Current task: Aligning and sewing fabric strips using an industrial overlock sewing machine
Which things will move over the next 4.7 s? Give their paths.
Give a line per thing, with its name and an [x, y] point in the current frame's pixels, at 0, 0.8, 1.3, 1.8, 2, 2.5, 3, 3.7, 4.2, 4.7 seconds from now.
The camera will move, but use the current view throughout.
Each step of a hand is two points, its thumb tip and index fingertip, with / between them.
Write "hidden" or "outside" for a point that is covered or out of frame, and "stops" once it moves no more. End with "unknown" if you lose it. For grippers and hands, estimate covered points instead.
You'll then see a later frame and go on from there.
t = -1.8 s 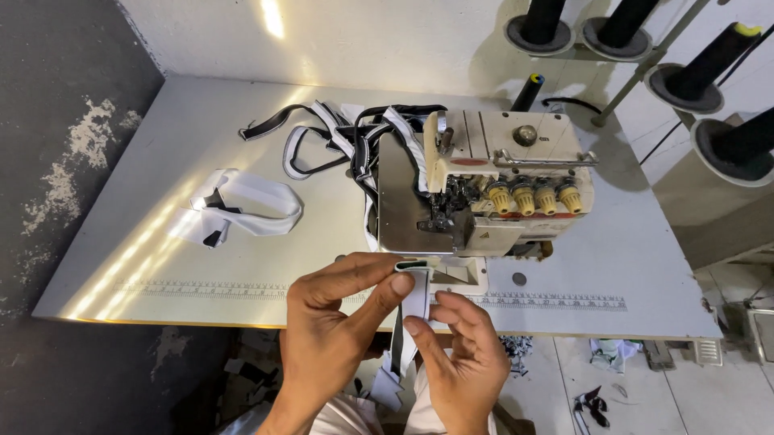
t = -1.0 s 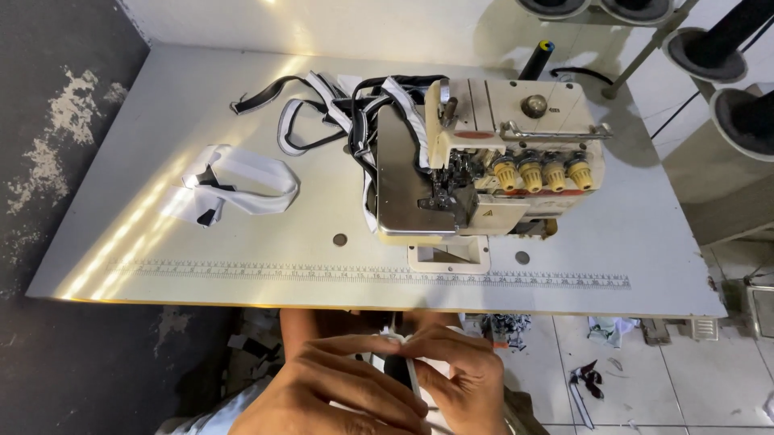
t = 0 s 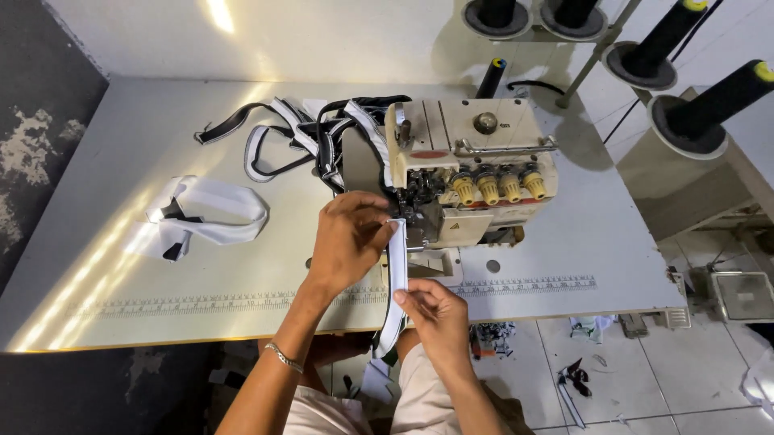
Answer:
white and dark green folded fabric strip: [395, 285] [414, 270] [416, 271] [418, 267] [414, 271] [403, 287] [409, 297] [408, 304] stops
left hand: [394, 224]/[393, 221] [426, 266]/[412, 225] [429, 273]/[414, 226] [428, 275]/[418, 233] [396, 279]/[396, 259] [405, 342]/[385, 337] [392, 358]/[394, 356] [406, 377]/[400, 366] [401, 389]/[399, 364] [397, 392]/[403, 370]
right hand: [396, 298]/[403, 287] [419, 288]/[433, 280] [418, 286]/[432, 277] [414, 278]/[431, 267] [417, 269]/[428, 265] [414, 275]/[419, 263] [403, 333]/[396, 329] [395, 353]/[396, 340] [404, 380]/[405, 340] [411, 389]/[409, 344]

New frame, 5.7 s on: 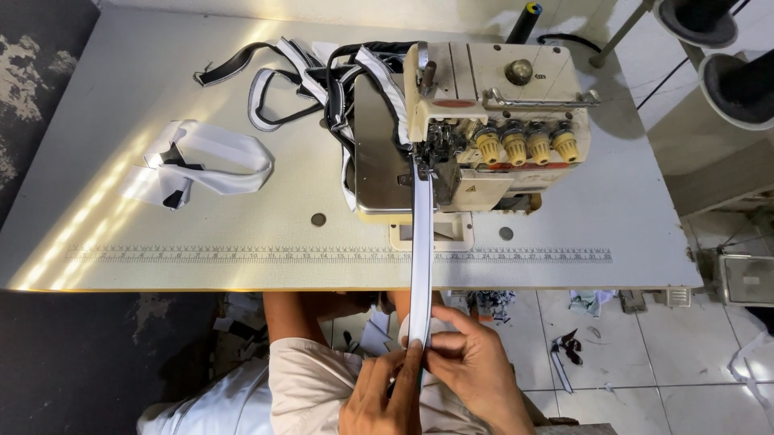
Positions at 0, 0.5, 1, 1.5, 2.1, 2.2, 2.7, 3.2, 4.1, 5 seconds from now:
white and dark green folded fabric strip: [421, 271] [420, 270] [420, 270] [433, 273] [426, 279] [425, 274] [428, 271] [430, 240] [431, 260] [413, 264]
left hand: [410, 358]/[416, 337] [409, 358]/[415, 338] [410, 362]/[420, 344] [420, 207]/[437, 227] [408, 223]/[410, 219] [411, 209]/[413, 191] [431, 236]/[428, 203] [450, 302]/[449, 257] [439, 213]/[413, 246] [424, 343]/[384, 308]
right hand: [422, 357]/[425, 311] [424, 356]/[422, 314] [418, 335]/[417, 315] [428, 339]/[419, 321] [418, 338]/[417, 326] [420, 338]/[423, 320] [416, 334]/[409, 327] [415, 309]/[411, 300] [420, 302]/[414, 289] [417, 254]/[412, 243]

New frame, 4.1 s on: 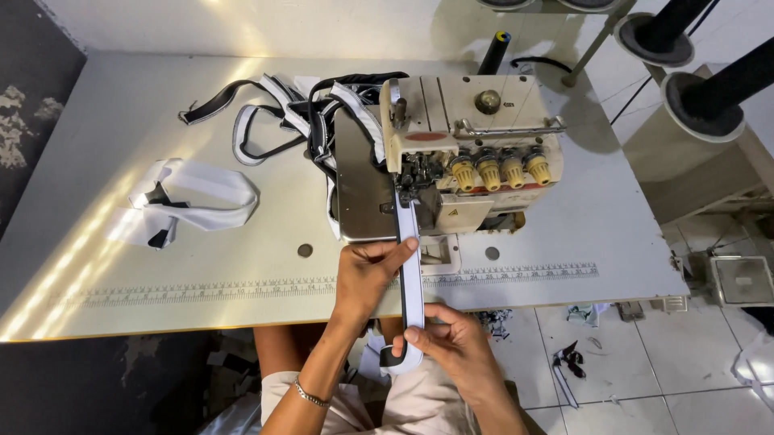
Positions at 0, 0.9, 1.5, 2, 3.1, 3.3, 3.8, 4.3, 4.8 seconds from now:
white and dark green folded fabric strip: [412, 288] [396, 292] [397, 297] [406, 301] [405, 299] [404, 299] [409, 302] [413, 300] [415, 310]
left hand: [416, 241]/[392, 276] [411, 372]/[369, 338] [377, 372]/[383, 370] [398, 385]/[393, 370] [396, 398]/[401, 376] [397, 393]/[400, 378] [373, 361]/[386, 363] [429, 341]/[422, 366] [409, 237]/[425, 256]
right hand: [404, 330]/[398, 316] [399, 281]/[395, 270] [388, 350]/[383, 335] [396, 366]/[396, 349] [408, 399]/[400, 356] [406, 395]/[398, 354] [398, 384]/[399, 370] [407, 388]/[404, 381] [409, 392]/[409, 367]

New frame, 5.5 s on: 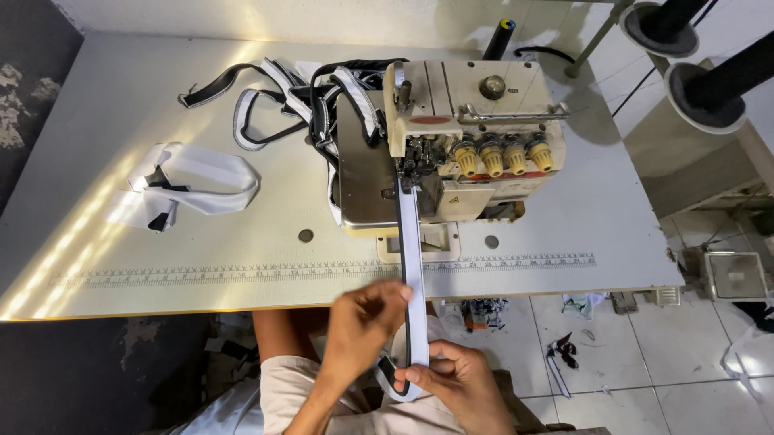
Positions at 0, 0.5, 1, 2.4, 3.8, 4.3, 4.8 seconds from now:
white and dark green folded fabric strip: [412, 288] [413, 283] [410, 269] [395, 280] hidden hidden [393, 293]
left hand: [410, 293]/[412, 296] [410, 259]/[409, 214] [415, 269]/[413, 217] [375, 342]/[388, 351] unknown
right hand: [404, 371]/[402, 365] [403, 372]/[398, 358] [399, 327]/[396, 316] [397, 304]/[391, 294] unknown

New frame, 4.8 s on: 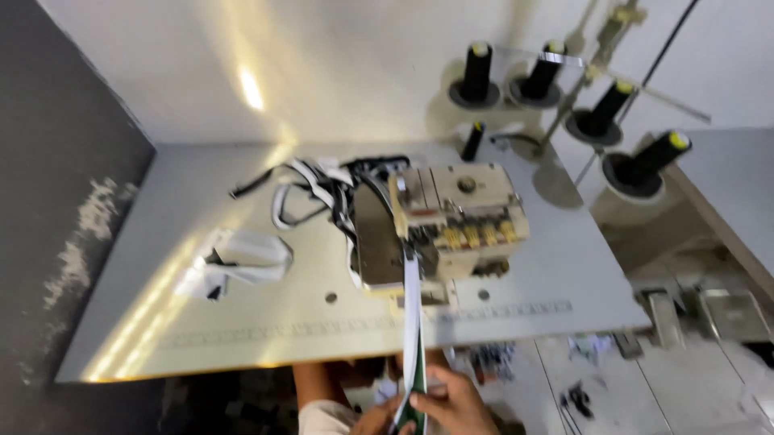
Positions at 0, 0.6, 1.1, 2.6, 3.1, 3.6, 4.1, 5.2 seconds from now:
white and dark green folded fabric strip: [412, 338] [425, 339] [422, 327] [430, 323] [431, 323] [431, 327] [429, 325] [428, 316]
left hand: [411, 426]/[411, 394] [425, 418]/[420, 389] [422, 417]/[424, 386] [440, 324]/[430, 341] [425, 401]/[425, 353] [429, 385]/[437, 330] [417, 321]/[416, 308] [433, 313]/[426, 276]
right hand: [410, 394]/[406, 375] [422, 392]/[423, 366] [426, 400]/[422, 369] [423, 391]/[421, 378] [423, 385]/[424, 381] [427, 389]/[427, 377] [424, 387]/[423, 384] [421, 377]/[426, 374]

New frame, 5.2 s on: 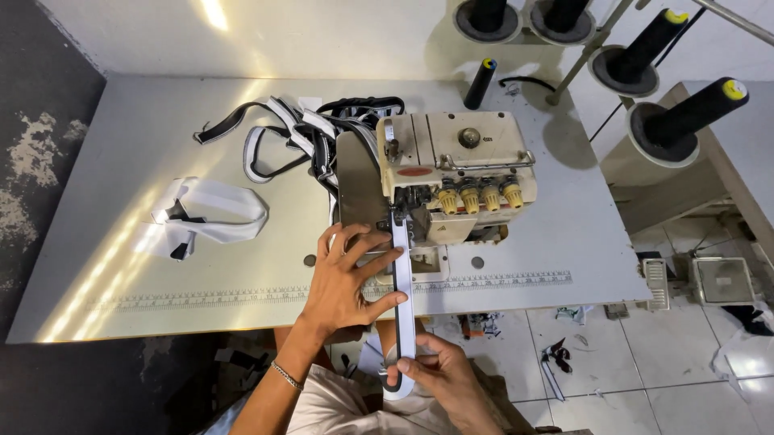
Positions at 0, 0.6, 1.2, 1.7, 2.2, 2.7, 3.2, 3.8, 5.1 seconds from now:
white and dark green folded fabric strip: [403, 296] [402, 278] [400, 272] [396, 286] [397, 296] stops
left hand: [407, 297]/[401, 253] [409, 302]/[405, 261] [413, 341]/[380, 316] [393, 365]/[382, 350] [382, 360]/[386, 349] [384, 365]/[389, 371] [398, 384]/[399, 374] [398, 386]/[395, 374] [390, 401]/[398, 375]
right hand: [395, 360]/[401, 355] [392, 323]/[392, 313] [391, 293]/[397, 278] [392, 315]/[389, 302] [389, 345]/[386, 338] [390, 347]/[394, 352] [392, 366]/[393, 343] [395, 375]/[400, 355] [400, 389]/[394, 361]

